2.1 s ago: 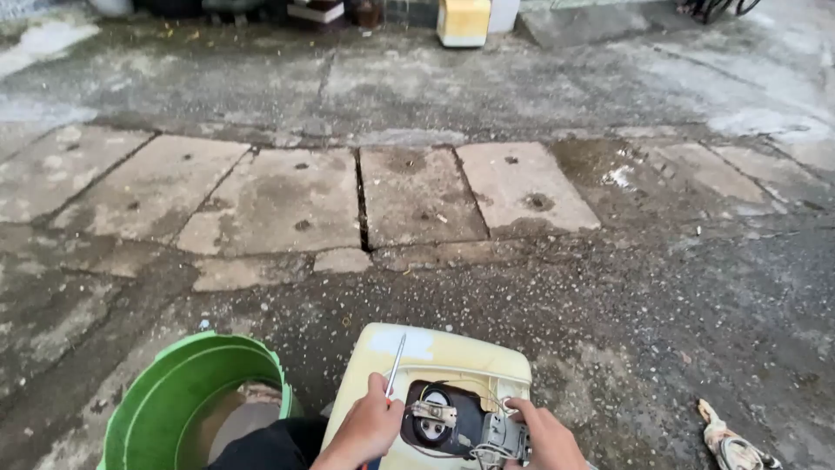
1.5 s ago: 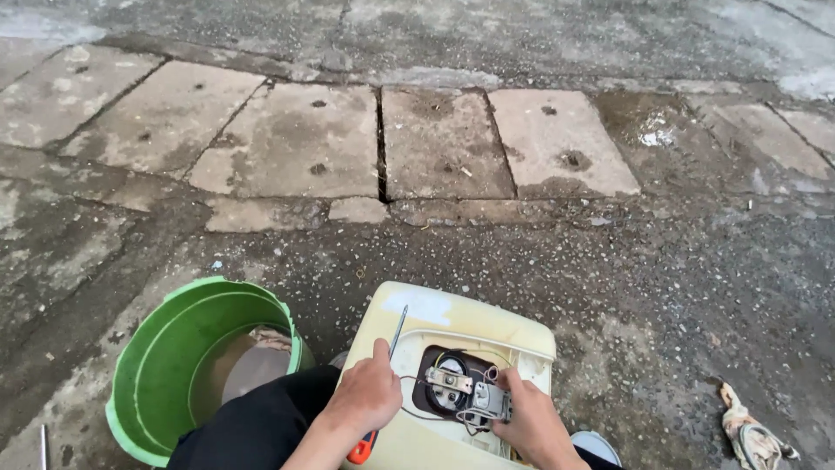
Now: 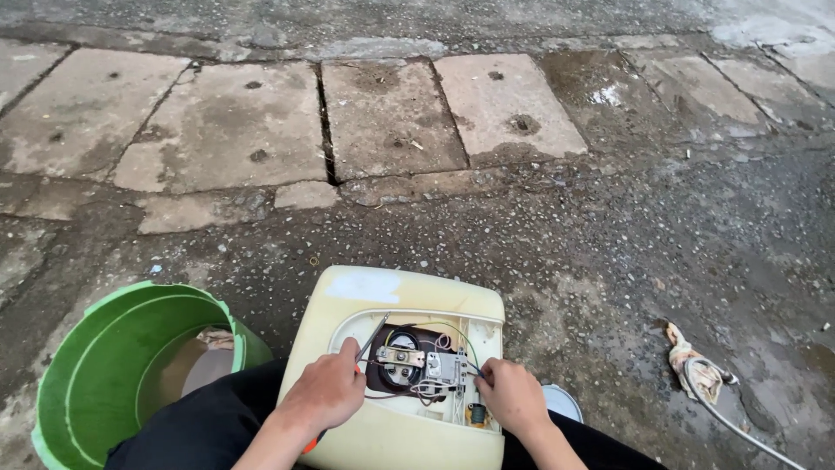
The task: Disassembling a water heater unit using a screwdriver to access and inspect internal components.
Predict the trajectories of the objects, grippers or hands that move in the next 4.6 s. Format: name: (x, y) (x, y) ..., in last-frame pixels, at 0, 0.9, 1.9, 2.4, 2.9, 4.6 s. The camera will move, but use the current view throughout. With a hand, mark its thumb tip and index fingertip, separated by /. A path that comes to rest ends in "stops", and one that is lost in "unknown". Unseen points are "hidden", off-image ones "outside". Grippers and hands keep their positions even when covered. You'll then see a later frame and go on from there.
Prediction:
orange-handled screwdriver: (350, 368) (361, 369) hidden hidden (326, 415) (346, 334)
right hand: (482, 384)/(489, 385) (485, 392)/(493, 390) outside outside outside (631, 399)/(630, 376)

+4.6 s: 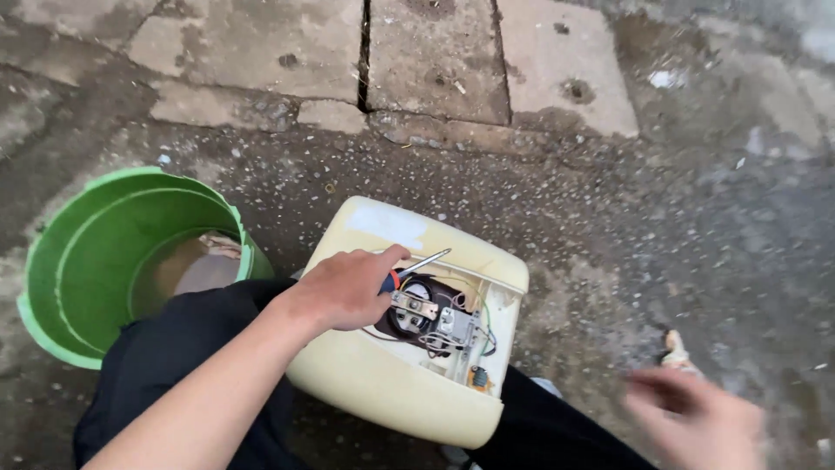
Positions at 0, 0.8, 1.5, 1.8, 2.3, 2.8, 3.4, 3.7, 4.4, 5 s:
orange-handled screwdriver: (395, 278) (390, 292) (393, 298) (394, 296) (388, 296) (417, 334) (442, 316) (452, 323) stops
left hand: (377, 297)/(397, 253) (367, 304)/(391, 277) (368, 309)/(386, 295) (369, 307)/(383, 298) (366, 312)/(384, 294) (383, 356)/(419, 324) (446, 329)/(454, 277) (460, 332)/(471, 281) (467, 334)/(476, 290) (470, 337)/(484, 295)
right hand: (639, 400)/(643, 380) (465, 368)/(462, 365) (460, 363)/(458, 365) (456, 363)/(458, 367) (464, 357)/(472, 356) (478, 341)/(486, 331) (468, 364)/(457, 351) (464, 369)/(454, 356) (460, 366)/(453, 360) (457, 365)/(453, 360)

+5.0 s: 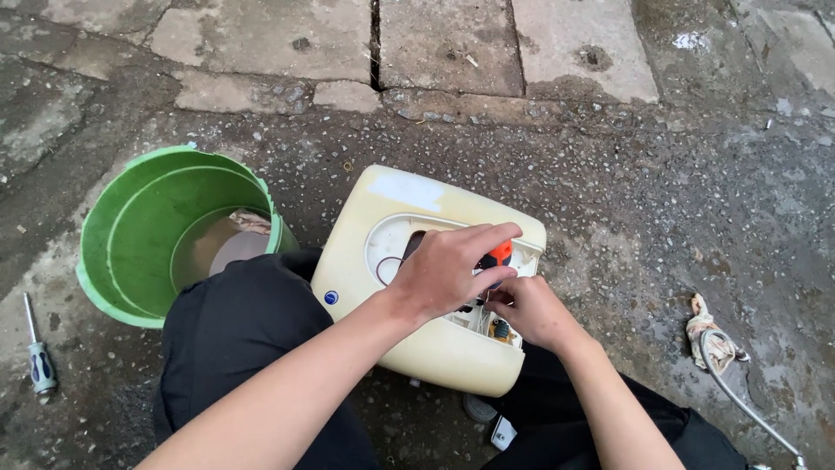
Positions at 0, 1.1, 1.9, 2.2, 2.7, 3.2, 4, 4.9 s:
orange-handled screwdriver: (496, 258) (491, 256) (505, 272) (514, 276) (521, 276) (531, 283) (522, 289) (525, 278)
left hand: (511, 271)/(524, 230) (505, 265)/(514, 221) (519, 287)/(525, 243) (525, 294)/(534, 248) (523, 291)/(552, 241) (533, 307)/(554, 263) (538, 314)/(560, 277) (527, 287)/(557, 267)
right hand: (493, 308)/(489, 305) (484, 306)/(487, 310) (486, 312)/(492, 317) (505, 304)/(506, 305) (512, 301)/(508, 290) (516, 306)/(521, 302) (515, 314)/(517, 299) (513, 308)/(513, 292)

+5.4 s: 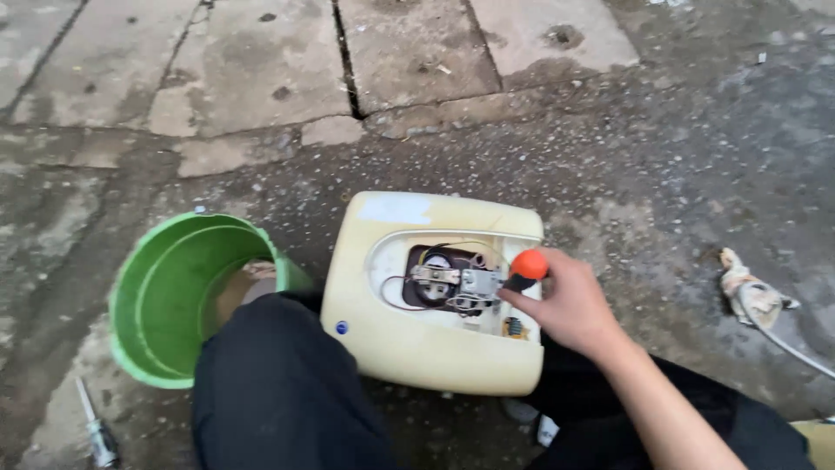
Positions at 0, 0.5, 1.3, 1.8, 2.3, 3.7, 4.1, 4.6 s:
orange-handled screwdriver: (523, 272) (537, 286) (509, 271) (522, 276) (526, 276) (523, 277) stops
right hand: (508, 296)/(521, 280) (499, 291)/(545, 288) (508, 310)/(501, 285) (517, 305)/(513, 293) (513, 301)/(511, 287) (499, 298)/(517, 276) stops

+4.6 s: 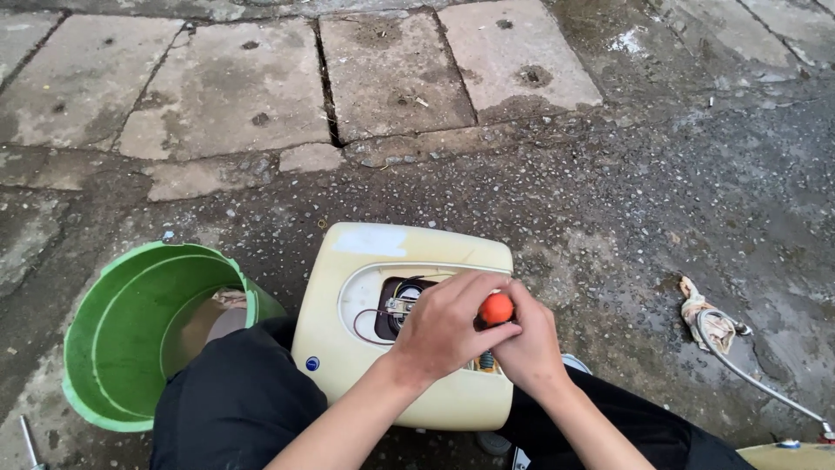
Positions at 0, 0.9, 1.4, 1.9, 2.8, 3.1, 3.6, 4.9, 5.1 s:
left hand: (512, 331)/(504, 290) (500, 329)/(507, 293) (518, 342)/(510, 300) (508, 340)/(505, 295) (501, 327)/(507, 295) (511, 337)/(499, 299) (505, 337)/(499, 297) (491, 322)/(498, 299) (503, 337)/(504, 294)
right hand: (488, 329)/(495, 309) (497, 335)/(490, 309) (496, 341)/(494, 310) (490, 343)/(485, 308) (499, 344)/(490, 308) (493, 335)/(496, 311) stops

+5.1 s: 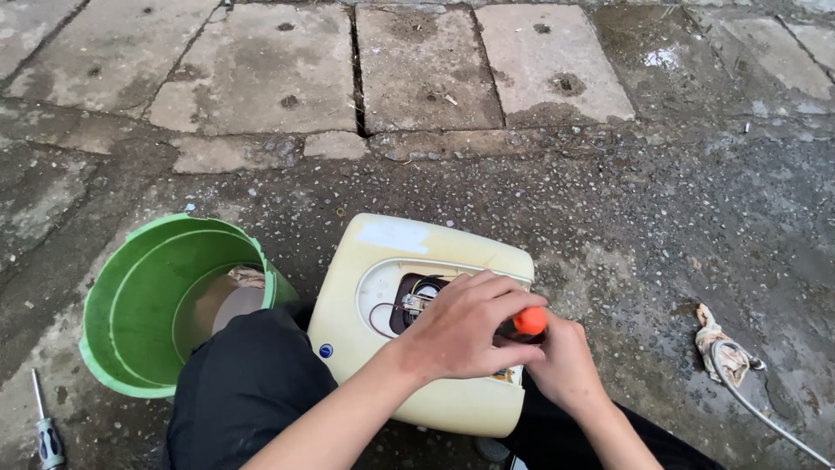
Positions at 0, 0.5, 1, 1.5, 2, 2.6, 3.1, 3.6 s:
orange-handled screwdriver: (524, 324) (516, 315) (513, 312) (522, 317) (531, 316) (527, 319) (529, 320) (511, 309)
left hand: (536, 351)/(540, 307) (521, 333)/(530, 301) (529, 335)/(521, 303) (526, 333)/(529, 308) (525, 332)/(536, 301) (525, 332)/(542, 305) (527, 336)/(541, 303) (520, 327)/(522, 293)
right hand: (514, 346)/(517, 334) (515, 346)/(508, 324) (509, 346)/(500, 315) (517, 346)/(513, 329) (519, 341)/(521, 311) (520, 344)/(518, 325) (519, 346)/(515, 333) (510, 331)/(509, 312)

